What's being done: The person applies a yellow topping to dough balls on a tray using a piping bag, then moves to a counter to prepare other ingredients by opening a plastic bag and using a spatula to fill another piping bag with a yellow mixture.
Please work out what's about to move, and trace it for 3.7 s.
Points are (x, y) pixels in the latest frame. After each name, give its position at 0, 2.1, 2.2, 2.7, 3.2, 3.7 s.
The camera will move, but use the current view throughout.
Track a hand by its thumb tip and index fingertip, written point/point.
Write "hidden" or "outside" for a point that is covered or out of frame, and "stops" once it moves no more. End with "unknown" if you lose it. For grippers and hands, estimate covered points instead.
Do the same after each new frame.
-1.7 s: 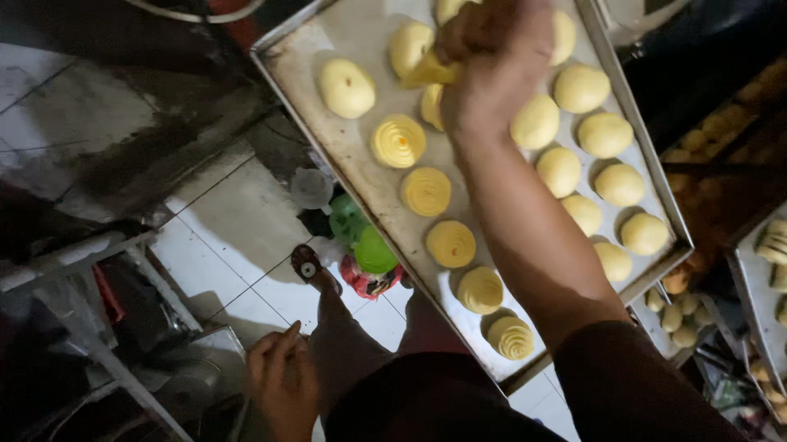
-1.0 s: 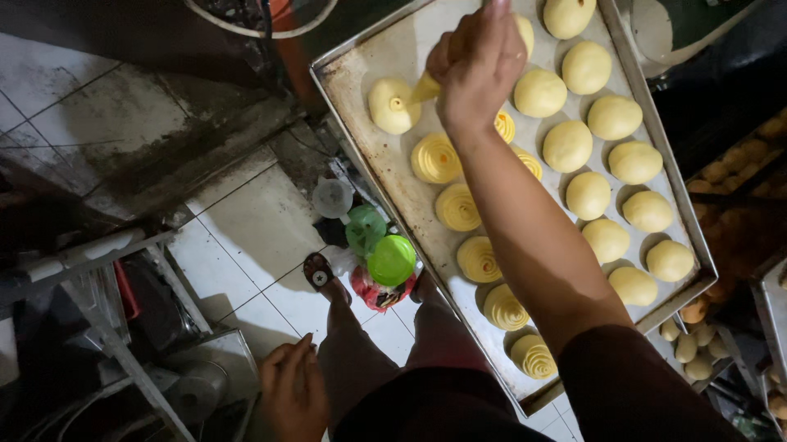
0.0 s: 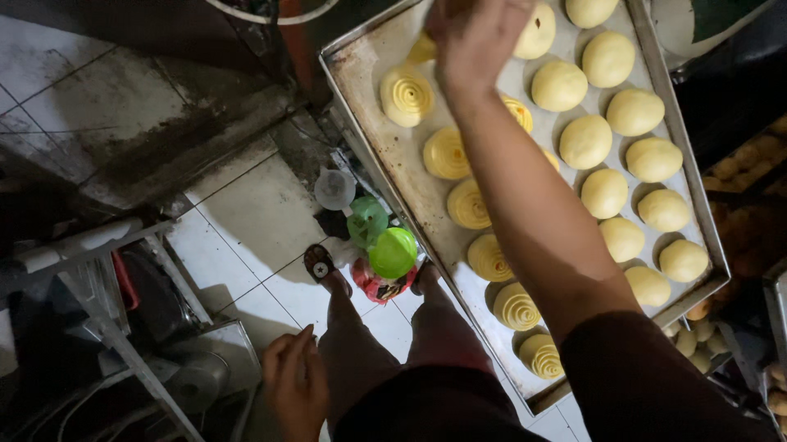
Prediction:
piping bag of yellow topping: (425, 45) hidden (509, 59) (541, 56) (541, 22) (567, 7)
left hand: (310, 353)/(311, 335) (318, 344)/(318, 326) (318, 342)/(320, 326) (321, 347)/(323, 329) (322, 342)/(328, 326) (318, 353)/(321, 334)

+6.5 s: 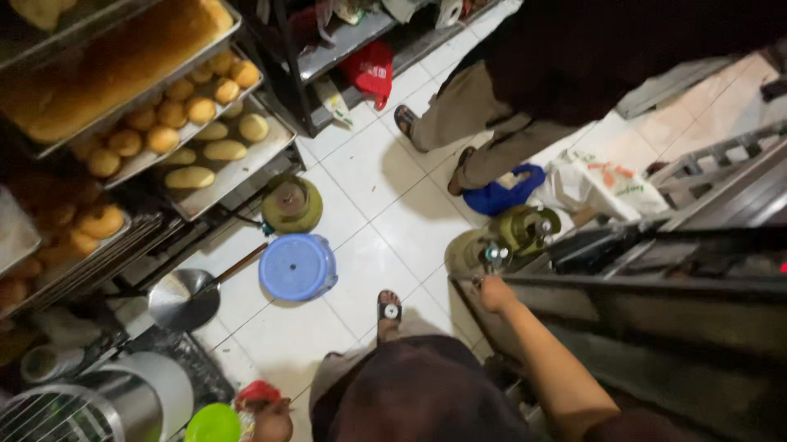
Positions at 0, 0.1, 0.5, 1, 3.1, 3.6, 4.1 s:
left hand: (275, 401)/(278, 397) (294, 387)/(297, 384) (302, 308)/(309, 309) (329, 174)/(329, 181) unknown
right hand: (470, 296)/(472, 296) (473, 287)/(474, 286) (454, 249)/(457, 250) (458, 162)/(457, 169) outside outside outside

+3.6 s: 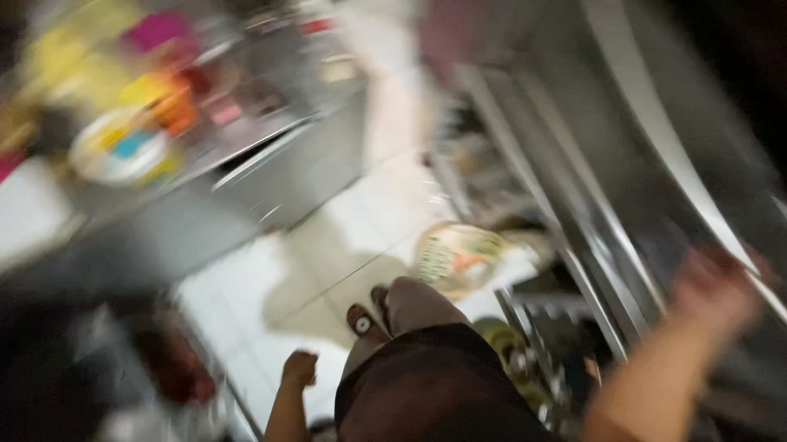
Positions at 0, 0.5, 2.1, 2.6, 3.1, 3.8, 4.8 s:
steel oven door: (664, 184) (693, 184) hidden hidden hidden hidden hidden
left hand: (323, 364)/(321, 375) (335, 331)/(324, 333) unknown
right hand: (757, 264)/(742, 257) (753, 237)/(752, 225) (149, 226)/(147, 224) (93, 183)/(95, 183) (103, 200)/(101, 201) (290, 232)/(294, 229) (389, 248)/(383, 241)

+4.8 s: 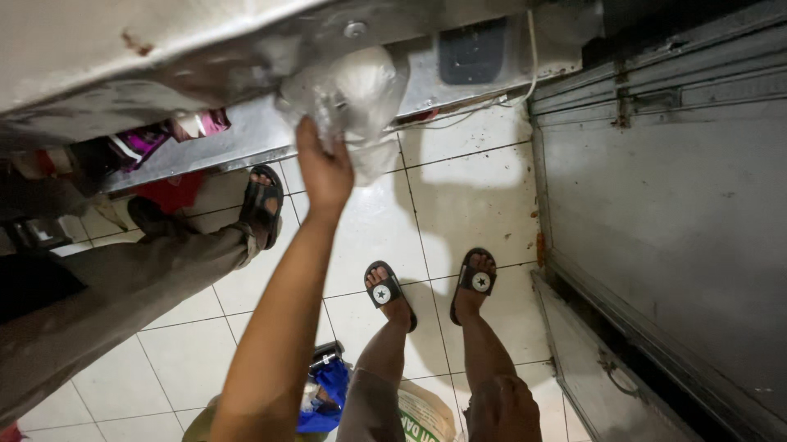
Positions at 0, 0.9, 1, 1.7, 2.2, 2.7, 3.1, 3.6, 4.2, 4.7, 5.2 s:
left hand: (331, 139)/(316, 119) (344, 179)/(309, 160) (334, 239)/(320, 225) (386, 297)/(393, 299) (309, 399)/(310, 407) outside/(261, 437) outside outside (272, 358)/(260, 355) (287, 282)/(307, 270) (370, 226)/(389, 218)
right hand: (476, 411)/(486, 396) (488, 412)/(488, 396) (479, 416)/(488, 391) (497, 402)/(498, 379) outside outside outside outside (633, 416)/(627, 433) outside unknown

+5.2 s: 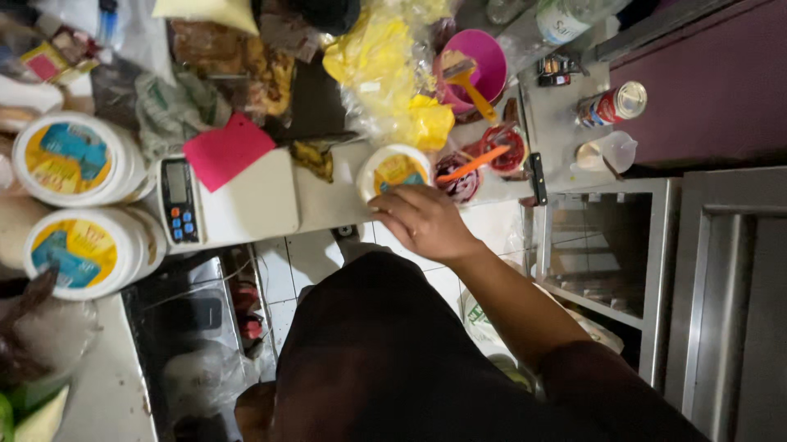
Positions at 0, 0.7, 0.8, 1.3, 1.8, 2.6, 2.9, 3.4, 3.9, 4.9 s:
striped grey-green cloth: (175, 108) (175, 108) (175, 108) (162, 103) (212, 116) stops
plastic pouch of pale yellow mixture: (207, 12) (207, 12) (207, 12) (207, 12) outside outside stops
empty translucent piping bag: (138, 43) (138, 43) (138, 43) (138, 43) (138, 43) (138, 43) (138, 43) (136, 42) (141, 33) (107, 10)
left hand: (272, 388)/(271, 376) (245, 346)/(246, 340) (249, 355)/(254, 343) (255, 394)/(256, 383) (264, 401)/(258, 387) (268, 403)/(277, 405) (266, 396)/(274, 398) outside outside (270, 421)/(250, 416)
right hand: (375, 220)/(374, 212) (305, 208)/(304, 206) (280, 207)/(279, 198) (187, 129)/(162, 115) (170, 27)/(177, 18) (179, 47)/(175, 30) (191, 47)/(174, 33) (195, 35)/(188, 27) (188, 10)/outside outside

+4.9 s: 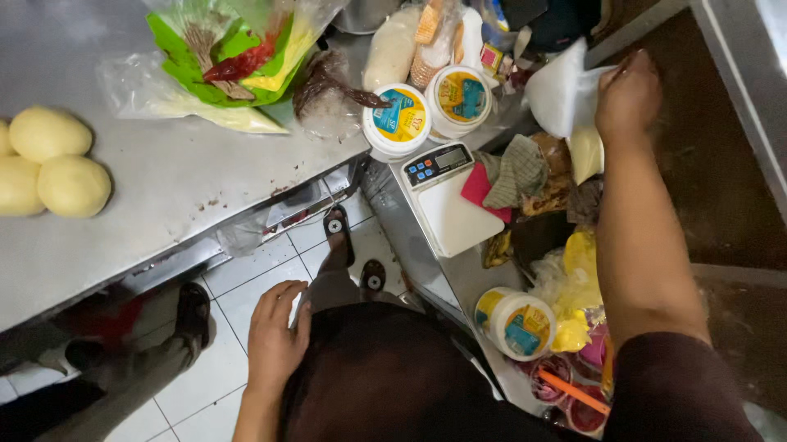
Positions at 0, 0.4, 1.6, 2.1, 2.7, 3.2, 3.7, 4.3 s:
empty translucent piping bag: (568, 92) (590, 100) (360, 263) (322, 308) (291, 416) outside (269, 401) (278, 421)
left hand: (307, 302)/(306, 284) (315, 314)/(318, 296) (339, 292)/(345, 277) (307, 303)/(299, 313) (254, 421)/(253, 435) outside (252, 438)/(253, 428) outside/(253, 436)
right hand: (619, 73)/(627, 69) (657, 42)/(643, 64) (397, 247)/(396, 247) (339, 346)/(342, 281) (306, 396)/(316, 391) (302, 437)/(315, 429) outside outside/(303, 431)

